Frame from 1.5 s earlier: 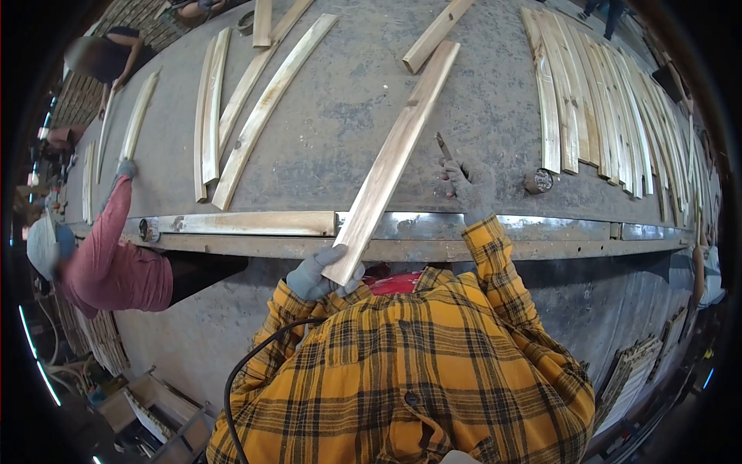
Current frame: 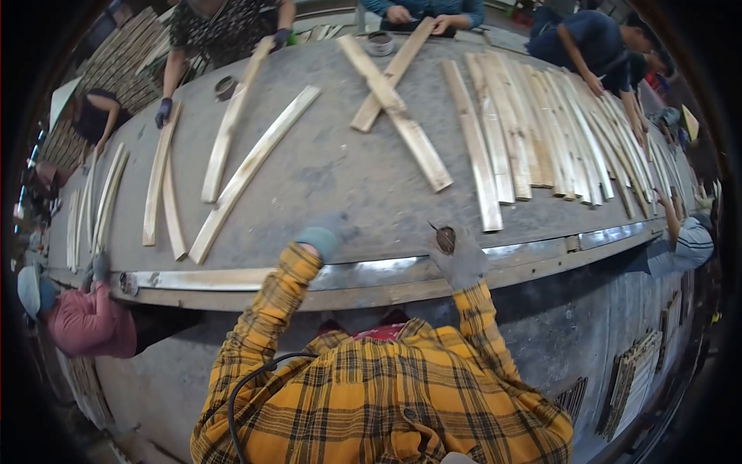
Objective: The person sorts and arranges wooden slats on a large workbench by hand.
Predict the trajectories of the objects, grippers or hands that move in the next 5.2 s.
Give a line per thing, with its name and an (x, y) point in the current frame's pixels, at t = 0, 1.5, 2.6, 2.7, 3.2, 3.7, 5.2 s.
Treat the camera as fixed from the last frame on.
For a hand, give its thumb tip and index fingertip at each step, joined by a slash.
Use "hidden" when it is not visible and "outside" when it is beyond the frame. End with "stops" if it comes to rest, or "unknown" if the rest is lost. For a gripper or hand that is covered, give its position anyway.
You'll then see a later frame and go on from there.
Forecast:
putty knife: (436, 230) (324, 213) (231, 262) (229, 261) (230, 262) (225, 268) (276, 244)
small tin of putty: (445, 240) (367, 216) stops
knotted wooden slat with chalk mark: (398, 116) (308, 163) (267, 180) (268, 180) (269, 181) (266, 183) (257, 189)
left hand: (357, 230)/(342, 218) (282, 207)/(302, 214) (212, 209)/(257, 216) (212, 209)/(257, 216) (212, 210)/(259, 218) (209, 210)/(256, 220) (226, 227)/(257, 241)
right hand: (431, 244)/(451, 225) (314, 228)/(327, 218) (247, 280)/(233, 260) (248, 280)/(234, 260) (252, 290)/(236, 264) (246, 292)/(230, 268) (271, 254)/(277, 242)

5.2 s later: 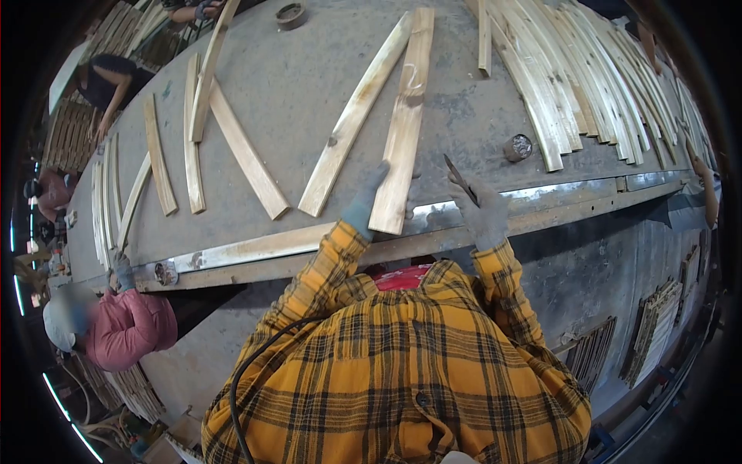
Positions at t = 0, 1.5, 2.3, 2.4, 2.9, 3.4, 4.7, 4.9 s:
putty knife: (458, 176) (410, 128) (405, 144) (406, 142) (404, 135) hidden (578, 224) (555, 217)
small tin of putty: (517, 148) (517, 148) (517, 148) (517, 148) (517, 148) (517, 148) (570, 239) (553, 229)
knotted wooden slat with chalk mark: (407, 116) (389, 127) (384, 138) (385, 137) (388, 133) (351, 134) (536, 60) (532, 64)
left hand: (381, 161)/(417, 176) (349, 195)/(380, 199) (351, 210)/(358, 213) (351, 211)/(358, 213) (352, 213)/(356, 216) (328, 221)/(340, 218) (544, 104)/(536, 108) (515, 136)/(481, 107)
right hand: (454, 188)/(456, 174) (424, 144)/(411, 129) (425, 155)/(412, 141) (425, 154)/(411, 139) (427, 153)/(413, 138) (388, 161)/(380, 141) (551, 235)/(578, 224) (532, 226)/(560, 210)

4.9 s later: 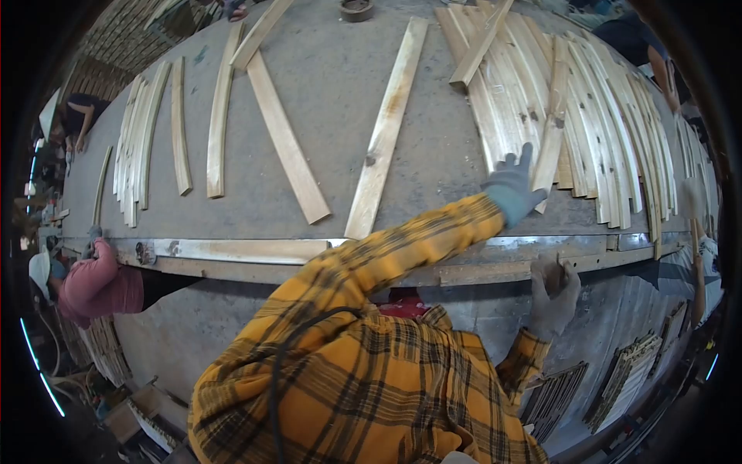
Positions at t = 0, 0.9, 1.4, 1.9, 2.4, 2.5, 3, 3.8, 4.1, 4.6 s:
putty knife: (558, 267) (346, 178) (364, 199) (337, 187) (384, 206) (396, 211) (426, 174) (471, 118) (427, 150) (358, 133)
small tin of putty: (551, 276) (453, 181) stops
pale knotted slat with chalk mark: (387, 125) (349, 139) (337, 144) (348, 148) (418, 121) (433, 113) (543, 121) stops
tan wooden slat with chalk mark: (481, 44) (481, 44) (481, 44) (481, 44) (481, 44) (481, 44) (481, 44) (469, 86) (416, 93) (337, 125)
left hand: (537, 190)/(511, 156) (316, 243)/(301, 214) (285, 234)/(266, 204) (308, 255)/(286, 233) (356, 266)/(344, 224) (358, 253)/(345, 211) (350, 230)/(338, 197) (373, 193)/(377, 186) (388, 170)/(386, 148) (279, 190)/(312, 192)
right hand: (536, 272)/(562, 261) (362, 194)/(351, 172) (358, 209)/(365, 196) (325, 199)/(339, 198) (383, 216)/(408, 202) (401, 220)/(429, 202) (544, 151)/(547, 149) (458, 134)/(473, 128) (405, 157)/(398, 147) (366, 140)/(363, 129)

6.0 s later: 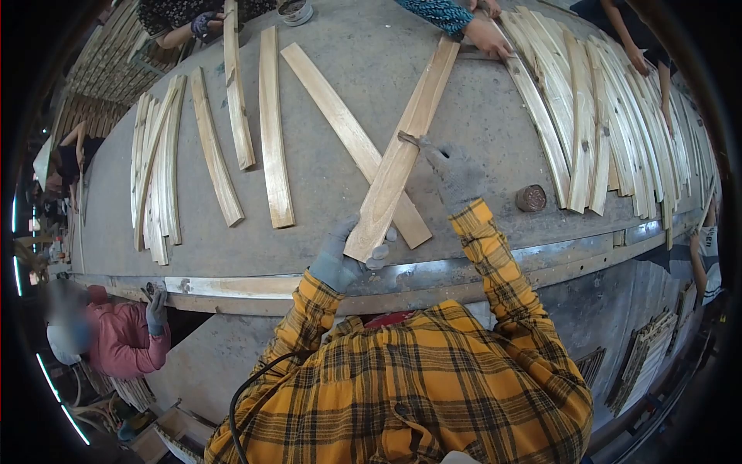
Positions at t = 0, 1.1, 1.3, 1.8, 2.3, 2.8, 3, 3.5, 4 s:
putty knife: (415, 142) (413, 141) (416, 132) (427, 131) (446, 179) (478, 184) (489, 186) (516, 192) (455, 207)
small tin of putty: (531, 198) (531, 198) (531, 198) (531, 198) (531, 198) (531, 198) (531, 198) (523, 197) (462, 219)
tan wooden slat with chalk mark: (405, 145) (404, 136) (402, 139) (409, 135) (431, 139) (489, 150) (558, 124) hidden hidden
wooden slat with putty patch: hidden (304, 156) (304, 156) (304, 156) (304, 156) (304, 156) (304, 156) (301, 164) (237, 219)
left hand: (356, 213)/(384, 213) (352, 213)/(381, 215) (350, 215)/(378, 216) (355, 213)/(383, 214) (393, 232)/(398, 220) (425, 272)/(412, 232) (369, 252)/(344, 219) (355, 253)/(307, 224) (283, 281)/(300, 272)
right hand: (439, 161)/(423, 141) (440, 161)/(430, 148) (431, 150)/(420, 131) (444, 150)/(431, 133) (430, 189)/(442, 188) (508, 202)/(505, 195) (571, 172)/(570, 165) (525, 220)/(530, 172) (458, 234)/(465, 197)

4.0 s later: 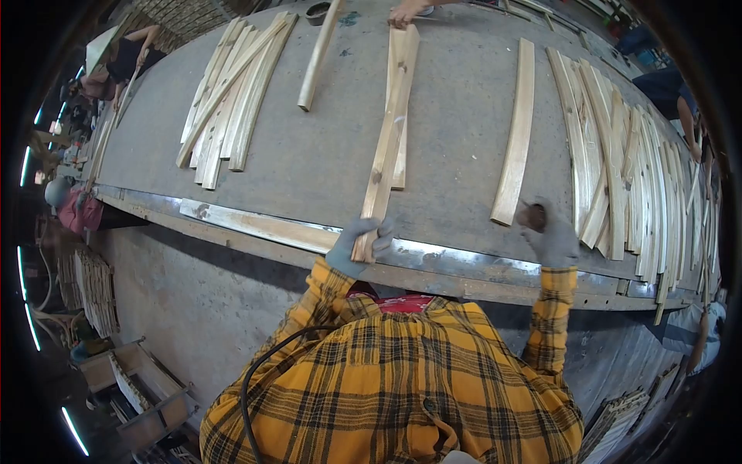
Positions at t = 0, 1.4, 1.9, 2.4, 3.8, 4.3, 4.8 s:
putty knife: (527, 206) (321, 202) (331, 205) hidden (224, 158) (207, 181) (388, 243)
small tin of putty: (532, 217) (262, 195) (262, 195) (262, 195) (225, 172) (241, 172) (241, 172)
wooden slat with putty patch: (388, 139) (255, 176) (271, 189) (506, 194) hidden hidden hidden
pale wooden slat: (257, 93) (257, 93) (257, 93) (257, 93) (182, 148) (206, 162) (350, 163)
left hand: (374, 222)/(387, 221) (250, 203)/(283, 222) (260, 217)/(295, 235) (261, 216)/(279, 216) (167, 194)/(167, 207) (173, 242)/(192, 236) (200, 261)/(211, 252)
right hand: (525, 229)/(537, 201) (310, 209)/(322, 202) (305, 210)/(315, 204) (506, 243)/(536, 234) (217, 173)/(233, 151) (193, 189)/(214, 183) (361, 232)/(379, 229)

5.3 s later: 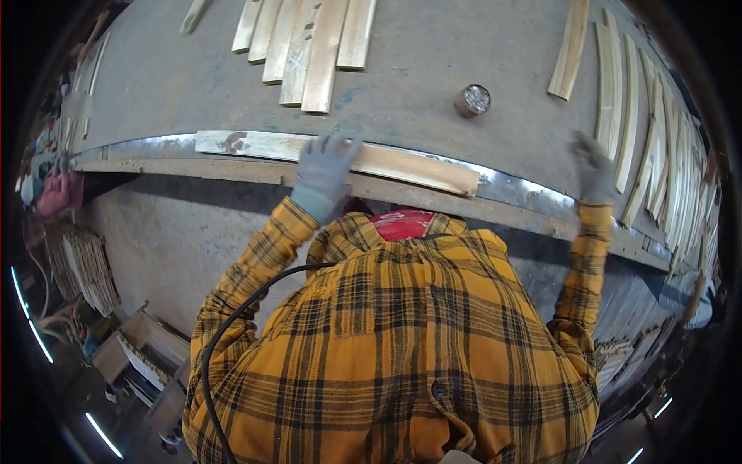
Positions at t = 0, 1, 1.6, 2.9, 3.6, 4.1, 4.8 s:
putty knife: (594, 186) (505, 135) (463, 156) (278, 112) (409, 98) (421, 104) (308, 131)
small tin of putty: (472, 101) (472, 101) (472, 101) (244, 109) (361, 99) stops
two-tone wooden slat with putty patch: (354, 155) (342, 125) (348, 44) (262, 71) (357, 33) (369, 40) (379, 33)
left hand: (347, 181)/(358, 145) (316, 123)/(340, 130) (320, 49)/(339, 52) (197, 118)/(232, 114) (299, 45)/(334, 66) (316, 52)/(343, 75) (323, 39)/(358, 62)
right hand: (572, 153)/(577, 135) (495, 155)/(485, 168) (434, 171)/(428, 155) (281, 119)/(283, 84) (428, 100)/(423, 93) (438, 111)/(435, 106) (342, 157)/(323, 130)

